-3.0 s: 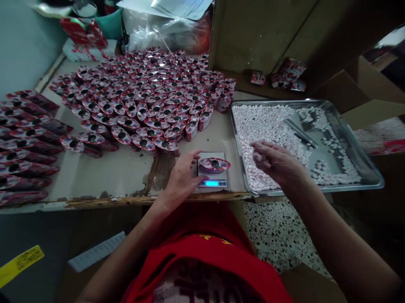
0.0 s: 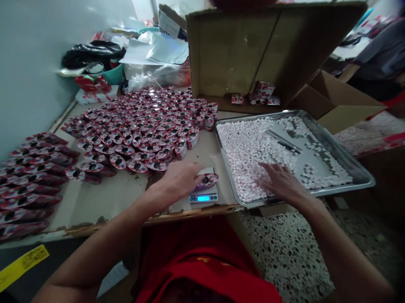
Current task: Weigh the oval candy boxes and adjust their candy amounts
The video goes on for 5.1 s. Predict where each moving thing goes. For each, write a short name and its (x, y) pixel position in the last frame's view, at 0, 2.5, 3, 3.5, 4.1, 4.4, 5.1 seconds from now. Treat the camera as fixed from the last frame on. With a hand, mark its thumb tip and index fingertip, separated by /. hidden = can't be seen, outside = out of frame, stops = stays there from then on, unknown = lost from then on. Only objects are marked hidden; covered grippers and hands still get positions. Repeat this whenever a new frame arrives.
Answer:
oval red and pink candy box: (206, 180) (61, 134) hidden hidden hidden hidden hidden
oval red and pink candy box: hidden hidden (78, 122) (127, 118) (169, 143) (201, 181) (198, 181)
left hand: (199, 175)/(200, 176) (63, 128)/(66, 128) (84, 118)/(76, 120) (114, 112)/(121, 109) (163, 137)/(170, 135) (196, 176)/(204, 174) (154, 185)/(156, 181)

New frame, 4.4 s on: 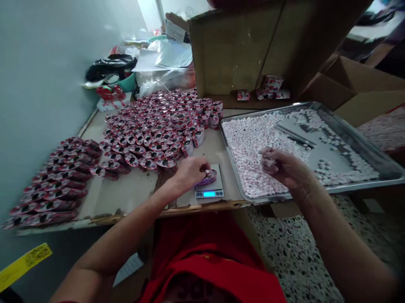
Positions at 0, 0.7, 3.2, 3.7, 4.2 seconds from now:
oval red and pink candy box: (206, 177) (202, 176) (92, 143) (96, 140) (96, 140)
left hand: (201, 172)/(208, 171) (161, 179)/(162, 176) (89, 136)/(93, 137) (75, 127)/(75, 126) (144, 171)/(145, 171)
right hand: (264, 158)/(262, 154) (225, 166)/(227, 162) unknown

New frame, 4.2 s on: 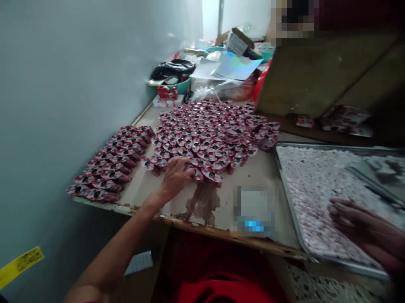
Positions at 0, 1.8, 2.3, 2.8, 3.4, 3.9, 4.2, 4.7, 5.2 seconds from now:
oval red and pink candy box: (193, 173) (257, 203) (257, 203) (257, 203) (261, 203) (344, 188) (330, 189) (264, 203) (266, 206)
oval red and pink candy box: (149, 165) (162, 175) (171, 193) (178, 201) (182, 203) stops
oval red and pink candy box: (212, 176) (212, 176) (209, 185) (222, 198) stops
left hand: (189, 176)/(191, 177) (163, 140)/(164, 136) (181, 154)/(177, 145) (187, 157)/(183, 150) (250, 207)/(257, 197) (342, 204)/(348, 206) (312, 190)/(315, 182) (253, 207)/(258, 191) (238, 184)/(237, 171)

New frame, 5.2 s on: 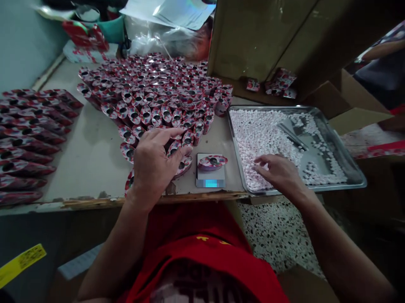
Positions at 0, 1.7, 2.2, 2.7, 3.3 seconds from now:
oval red and pink candy box: (213, 162) (5, 60) hidden hidden hidden
oval red and pink candy box: (130, 182) (130, 182) (130, 182) (124, 184) (216, 164)
left hand: (187, 147)/(184, 133) (27, 60)/(22, 61) (55, 90)/(55, 81) (125, 193)/(115, 185) (205, 171)/(213, 158)

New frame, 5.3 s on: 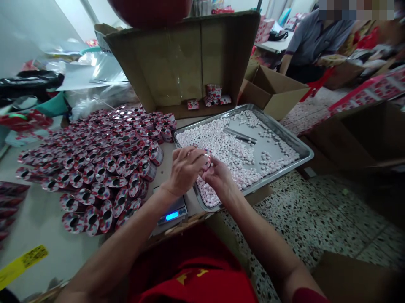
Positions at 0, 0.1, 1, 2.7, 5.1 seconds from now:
oval red and pink candy box: (206, 162) (204, 160) (143, 205) (182, 182) hidden
left hand: (202, 163)/(206, 162) (196, 161)/(199, 158) (117, 209)/(111, 198) (171, 185)/(173, 181) (88, 234)/(98, 222)

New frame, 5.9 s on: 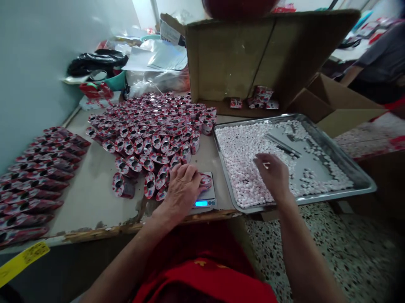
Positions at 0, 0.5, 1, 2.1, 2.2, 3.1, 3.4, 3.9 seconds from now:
oval red and pink candy box: (202, 182) (199, 183) (199, 183) (246, 150) (247, 153) (200, 177) (192, 180) (189, 181)
left hand: (203, 185)/(200, 181) (161, 178)/(154, 179) (167, 180)/(164, 181) (241, 161)/(250, 163) (242, 163)/(251, 164) (201, 184)/(195, 172) (170, 182)/(166, 173) (154, 186)/(152, 179)
right hand: (257, 159)/(256, 158) (247, 172)/(244, 168) (252, 171)/(255, 170) (250, 156)/(251, 154) (250, 157)/(251, 155) (212, 165)/(211, 166) (190, 179)/(193, 177) (190, 178)/(194, 173)

